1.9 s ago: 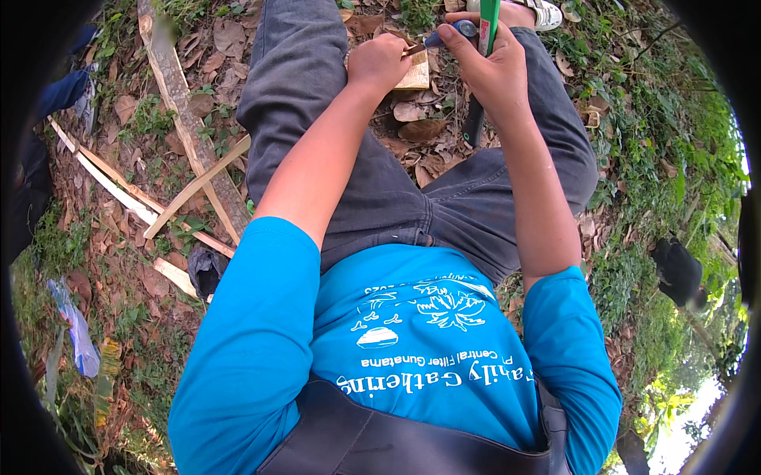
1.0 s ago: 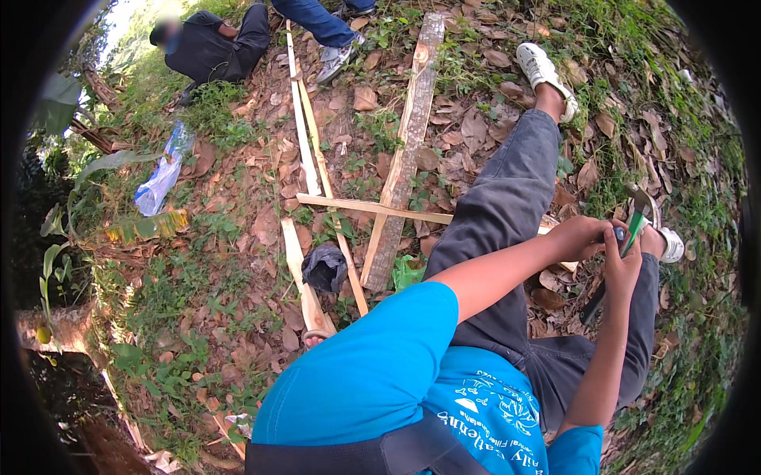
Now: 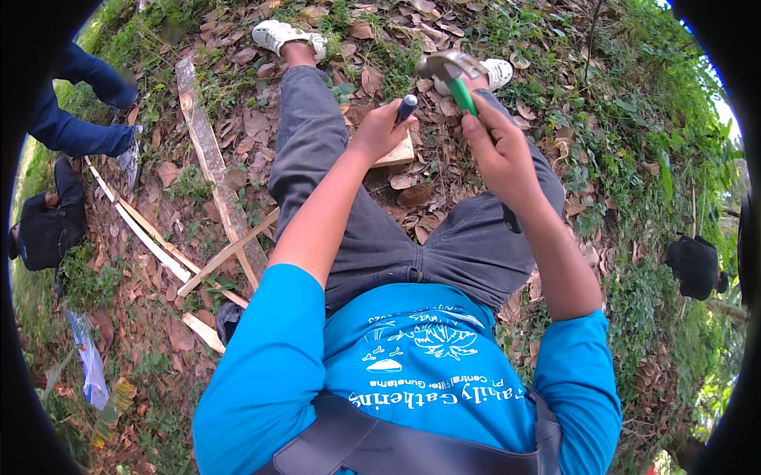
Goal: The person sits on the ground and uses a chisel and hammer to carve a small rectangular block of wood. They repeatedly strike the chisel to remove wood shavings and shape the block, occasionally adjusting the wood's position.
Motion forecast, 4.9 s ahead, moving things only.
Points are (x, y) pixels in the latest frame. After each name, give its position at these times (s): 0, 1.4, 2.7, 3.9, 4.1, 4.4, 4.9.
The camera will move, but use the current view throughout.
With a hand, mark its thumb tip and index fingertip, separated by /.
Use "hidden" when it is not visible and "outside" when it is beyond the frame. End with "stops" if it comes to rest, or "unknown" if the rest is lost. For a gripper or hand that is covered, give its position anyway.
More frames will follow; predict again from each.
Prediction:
claw hammer with green and black handle: (478, 128) (451, 127) (462, 111) (428, 98) stops
blue-handled chisel: (403, 113) (399, 104) (422, 112) (399, 107) stops
left hand: (415, 121)/(407, 111) (411, 112)/(404, 105) (388, 140)/(390, 118) (394, 120)/(398, 115) stops
right hand: (467, 119)/(461, 94) (419, 131)/(434, 114) (433, 108)/(449, 99) (395, 89)/(407, 81) stops

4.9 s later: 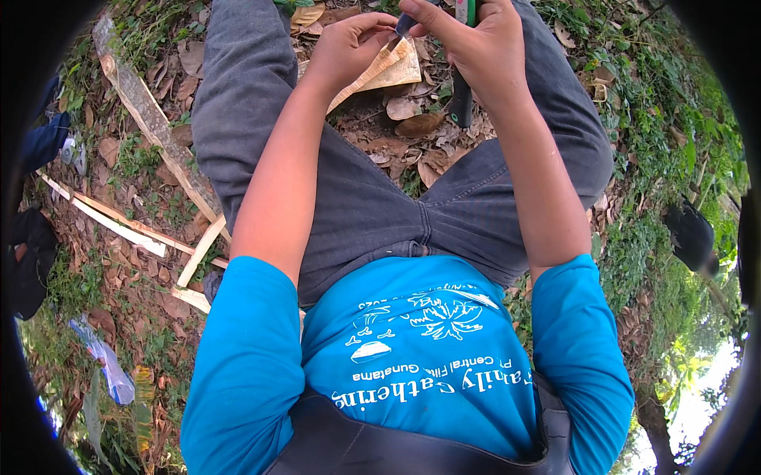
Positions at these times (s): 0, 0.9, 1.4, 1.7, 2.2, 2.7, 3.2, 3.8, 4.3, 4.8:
claw hammer with green and black handle: (465, 24) (459, 27) (460, 30) (457, 24) (445, 28) (543, 57) (560, 73) (581, 68) (642, 64) (702, 106)
blue-handled chisel: (404, 23) (400, 22) (401, 21) (399, 21) (403, 12) (405, 15) (406, 7) (407, 15) (410, 18) (414, 19)
left hand: (393, 35)/(399, 25) (398, 40)/(406, 27) (397, 41)/(404, 28) (395, 41)/(403, 29) (402, 38)/(413, 4) (419, 31)/(414, 20) (422, 26)/(414, 16) (426, 29)/(415, 19) stops
right hand: (406, 1)/outside outside outside outside (383, 17)/(411, 0) (521, 37)/(514, 16) (545, 49)/(533, 21) (575, 53)/(558, 17) (631, 37)/(595, 1) (658, 52)/(629, 22)

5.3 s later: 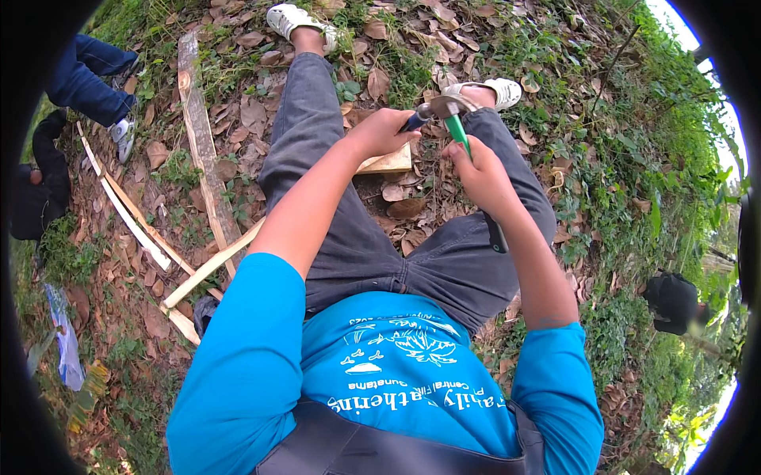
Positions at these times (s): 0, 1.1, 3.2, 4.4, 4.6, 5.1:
claw hammer with green and black handle: (466, 157) (447, 169) (447, 126) (441, 128) stops
blue-handled chisel: (411, 122) (419, 160) (412, 138) (409, 136) stops
left hand: (419, 130)/(413, 122) (368, 161)/(369, 150) (377, 158)/(378, 138) stops
right hand: (456, 138)/(453, 143) (421, 160)/(435, 159) (420, 129)/(432, 124) (415, 122)/(427, 121) stops

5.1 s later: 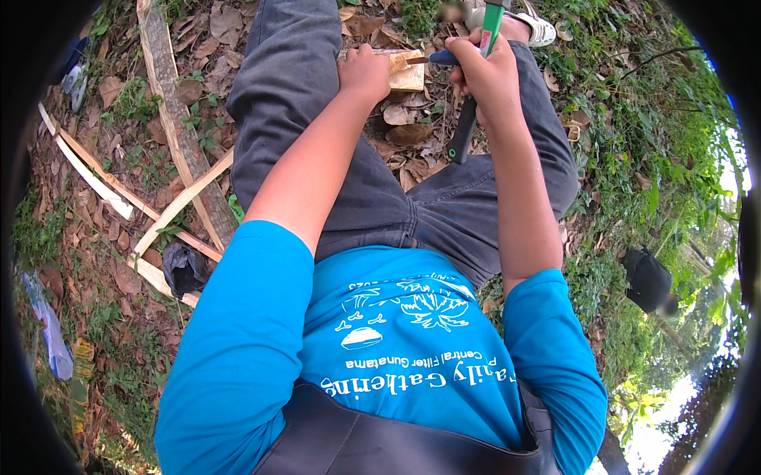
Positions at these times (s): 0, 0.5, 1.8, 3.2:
claw hammer with green and black handle: (483, 59) (484, 59) (477, 56) (581, 111)
blue-handled chisel: (438, 58) (437, 58) (439, 56) (425, 38)
long thin pale wooden strip: (224, 164) (224, 164) (223, 164) (225, 196)
left hand: (381, 78)/(384, 58) (381, 78)/(385, 57) (377, 75)/(380, 64) (429, 55)/(428, 42)
right hand: (450, 41)/(465, 45) (451, 38)/(466, 44) (448, 39)/(459, 44) (582, 99)/(571, 72)

